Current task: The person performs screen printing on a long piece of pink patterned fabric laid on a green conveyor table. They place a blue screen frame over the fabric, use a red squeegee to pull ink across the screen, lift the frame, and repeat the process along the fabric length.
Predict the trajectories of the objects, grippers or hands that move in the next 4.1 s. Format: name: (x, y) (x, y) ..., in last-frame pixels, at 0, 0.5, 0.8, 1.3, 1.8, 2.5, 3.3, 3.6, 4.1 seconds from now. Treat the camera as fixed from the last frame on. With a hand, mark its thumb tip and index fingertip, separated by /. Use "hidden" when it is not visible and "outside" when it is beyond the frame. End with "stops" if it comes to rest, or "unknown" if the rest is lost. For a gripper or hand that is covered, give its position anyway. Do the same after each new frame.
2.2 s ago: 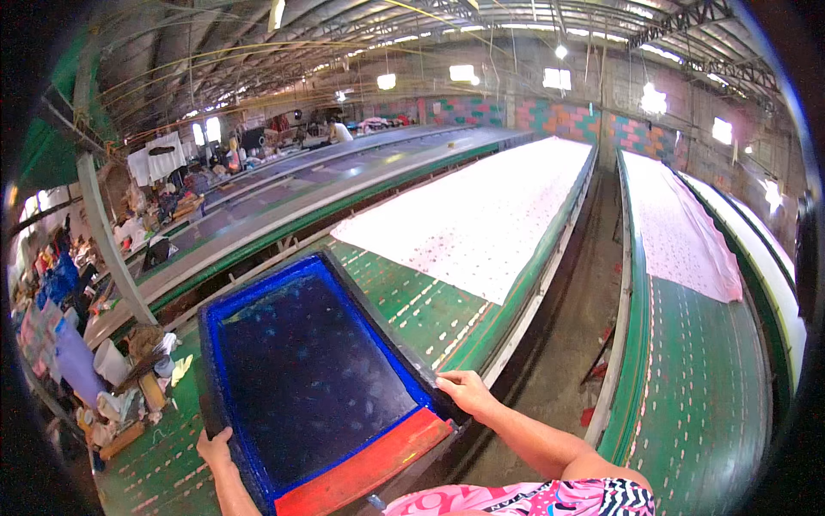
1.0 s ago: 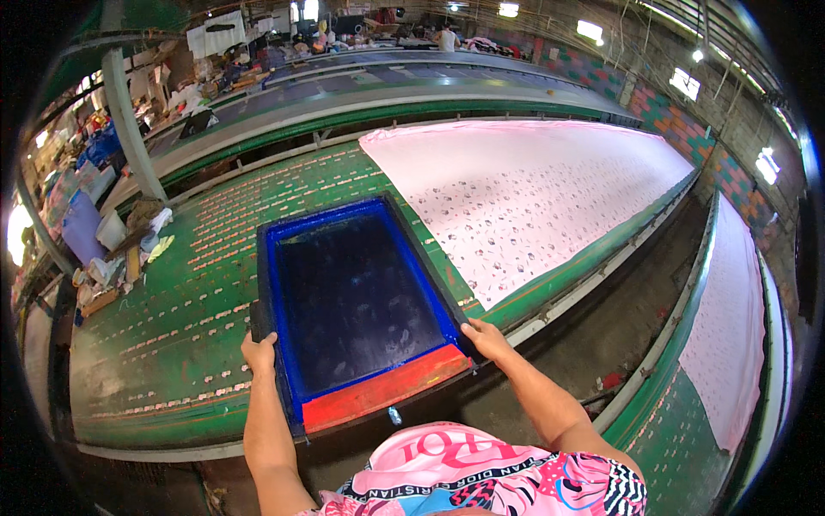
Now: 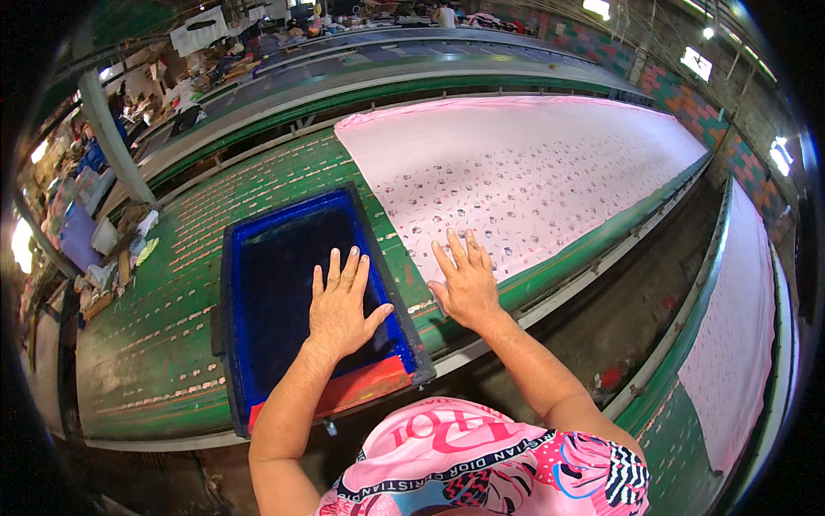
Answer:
blue screen printing frame: (309, 299) (309, 299) (308, 303) (308, 305) (390, 227) (514, 203) (518, 212) (525, 212) (526, 211)
left hand: (388, 308)/(362, 258) (312, 293)/(308, 273) (212, 355)/(191, 352) (221, 348)/(216, 343) (290, 270)/(281, 263) (470, 236)/(456, 229) (485, 238)/(471, 232) (477, 226)/(460, 224) (463, 216)/(453, 210)
right hand: (431, 284)/(436, 243) (433, 300)/(440, 263) (397, 322)/(401, 312) (398, 303)/(396, 307) (501, 224)/(489, 222) (592, 206)/(583, 205) (589, 219)/(587, 213) (606, 227)/(602, 222) (608, 223)/(605, 217)

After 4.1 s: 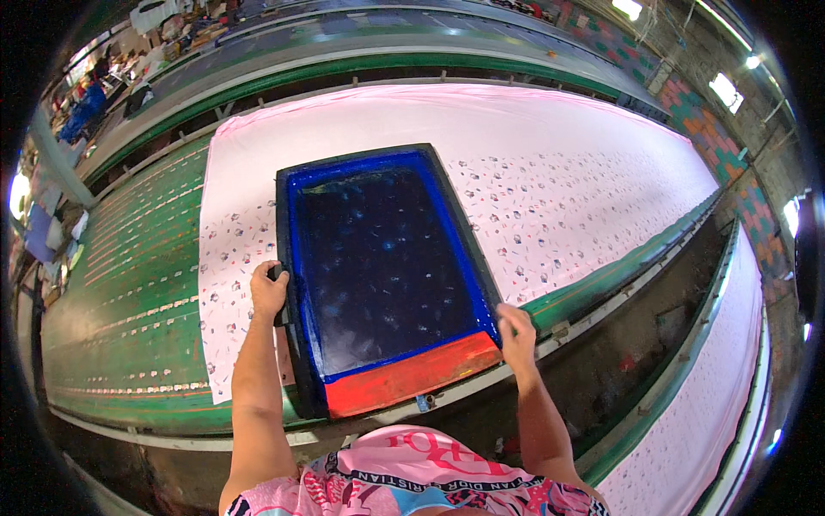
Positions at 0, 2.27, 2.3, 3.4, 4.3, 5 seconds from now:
red squeegee: (415, 377) (359, 169) (358, 168) (414, 344) (425, 373) (425, 373)
left hand: (284, 273)/(276, 264) (271, 293)/(264, 284) (271, 293)/(264, 284) (274, 276)/(265, 262) (544, 492)/(553, 498) (266, 287)/(232, 277)
right hand: (502, 320)/(499, 308) (360, 176)/(352, 172) (361, 174)/(352, 169) (419, 347)/(402, 341) (667, 453)/(684, 429) (497, 308)/(502, 287)

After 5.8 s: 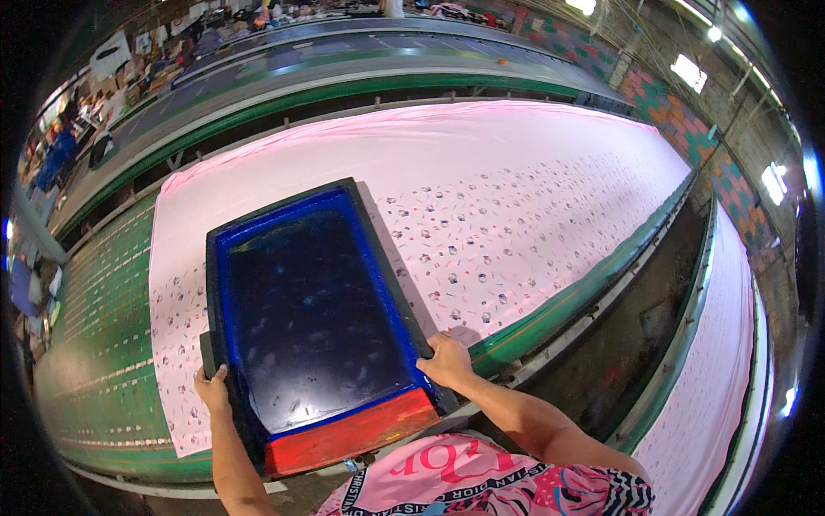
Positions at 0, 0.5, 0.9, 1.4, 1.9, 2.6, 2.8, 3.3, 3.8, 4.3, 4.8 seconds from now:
blue screen printing frame: (313, 322) (402, 272) (501, 243) (526, 237) (528, 240) (518, 245) (520, 244) (530, 242) (526, 240) (522, 240) (520, 234)
red squeegee: (353, 433) (353, 433) (353, 433) (353, 433) (353, 433) (558, 328) (558, 316) (576, 304) (544, 268) (485, 192) (481, 171)
left hand: (223, 368)/(216, 362) (291, 316)/(284, 309) (425, 280)/(416, 272) (473, 273)/(463, 266) (470, 275)/(454, 275) (457, 249)/(446, 243) (459, 248)/(443, 240) (467, 239)/(444, 240) (455, 243)/(440, 243) (453, 251)/(438, 251) (455, 254)/(441, 250)
right hand: (418, 359)/(429, 348) (504, 293)/(510, 283) (572, 270)/(574, 263) (591, 264)/(590, 256) (597, 270)/(598, 262) (596, 312)/(586, 306) (593, 306)/(583, 298) (586, 303)/(574, 301) (554, 270)/(540, 263) (495, 193)/(483, 187) (489, 172)/(478, 167)

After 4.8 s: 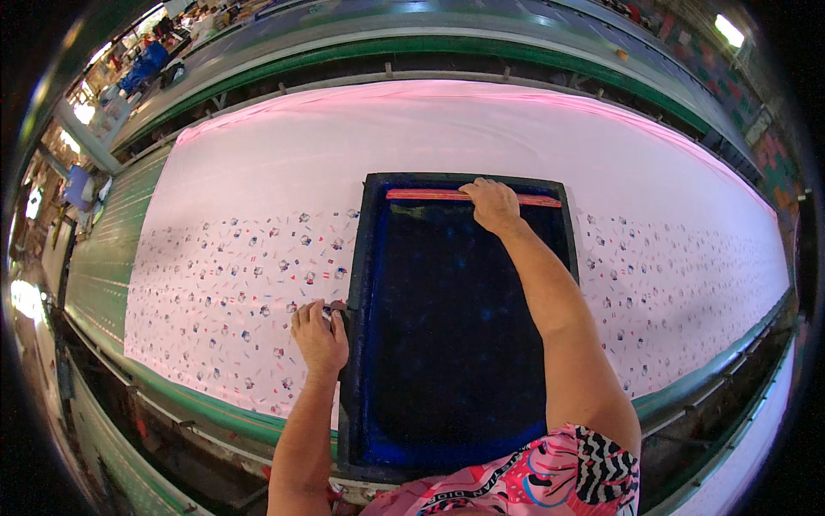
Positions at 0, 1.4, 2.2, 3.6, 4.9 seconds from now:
blue screen printing frame: (464, 319) (470, 323) (464, 325) (651, 300) (664, 307)
red squeegee: (473, 196) (469, 437) (455, 447) (455, 447) (679, 396)
left hand: (335, 313)/(320, 301) (340, 299)/(332, 292) (339, 337)/(324, 337) (577, 323)/(567, 317) (624, 316)/(607, 304)
right hand: (479, 202)/(464, 190) (455, 457)/(457, 437) (556, 420)/(554, 409) (684, 357)/(681, 352) (685, 409)/(686, 392)

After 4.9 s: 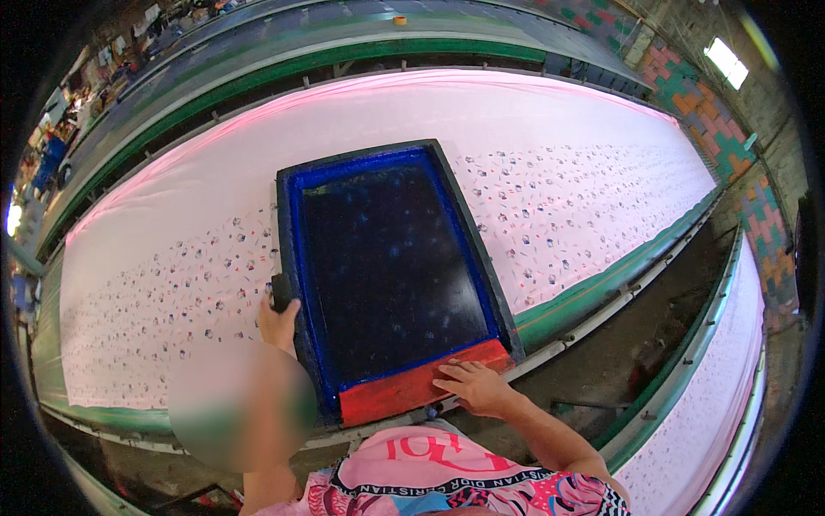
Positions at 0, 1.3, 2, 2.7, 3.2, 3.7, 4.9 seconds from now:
red squeegee: (427, 384) (434, 363) (366, 193) (369, 198) (408, 297) (418, 357) (598, 290)
left hand: (293, 301)/(274, 294) (292, 281)/(284, 275) (277, 281)/(261, 275) (275, 282)/(258, 275) (276, 271)/(260, 268) (273, 283)/(263, 286) (283, 316)/(272, 321)
right hand: (457, 400)/(437, 378) (429, 378)/(408, 363) (361, 191)/(350, 184) (365, 195)/(357, 193) (403, 305)/(392, 302) (411, 385)/(406, 367) (483, 301)/(490, 287)

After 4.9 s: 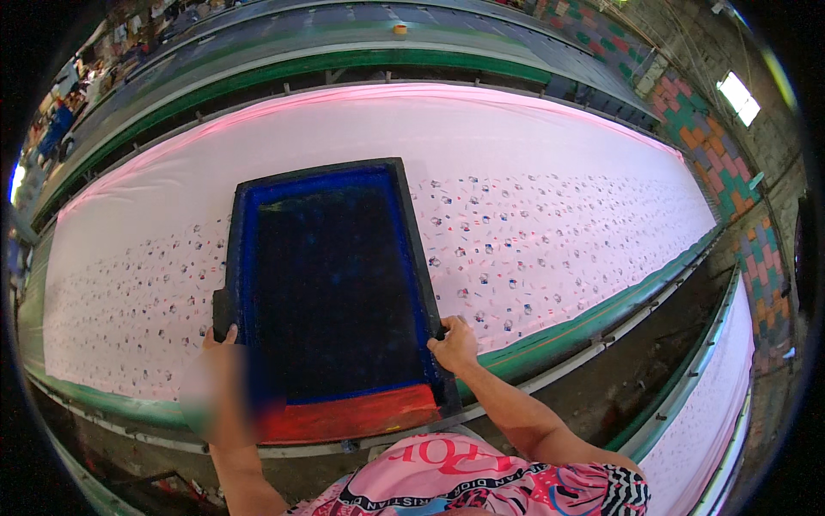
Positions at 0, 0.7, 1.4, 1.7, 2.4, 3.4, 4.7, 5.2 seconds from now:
blue screen printing frame: (333, 294) (448, 254) (551, 239) (553, 243) (554, 250) (559, 253) (549, 241) (549, 248)
red squeegee: (348, 415) (348, 415) (348, 415) (348, 415) (591, 323) (593, 330) (529, 167) (546, 202)
left hand: (233, 326)/(224, 329) (331, 279)/(319, 279) (490, 274)/(476, 273) (498, 274)/(482, 273) (502, 276)/(486, 272) (502, 245)/(491, 239) (484, 250)/(476, 241) (480, 245)/(472, 237)
right hand: (431, 342)/(441, 327) (533, 286)/(538, 278) (606, 277)/(608, 269) (608, 276)/(609, 268) (604, 333)/(594, 320) (597, 338)/(584, 328) (529, 171)/(521, 164) (546, 206)/(539, 204)

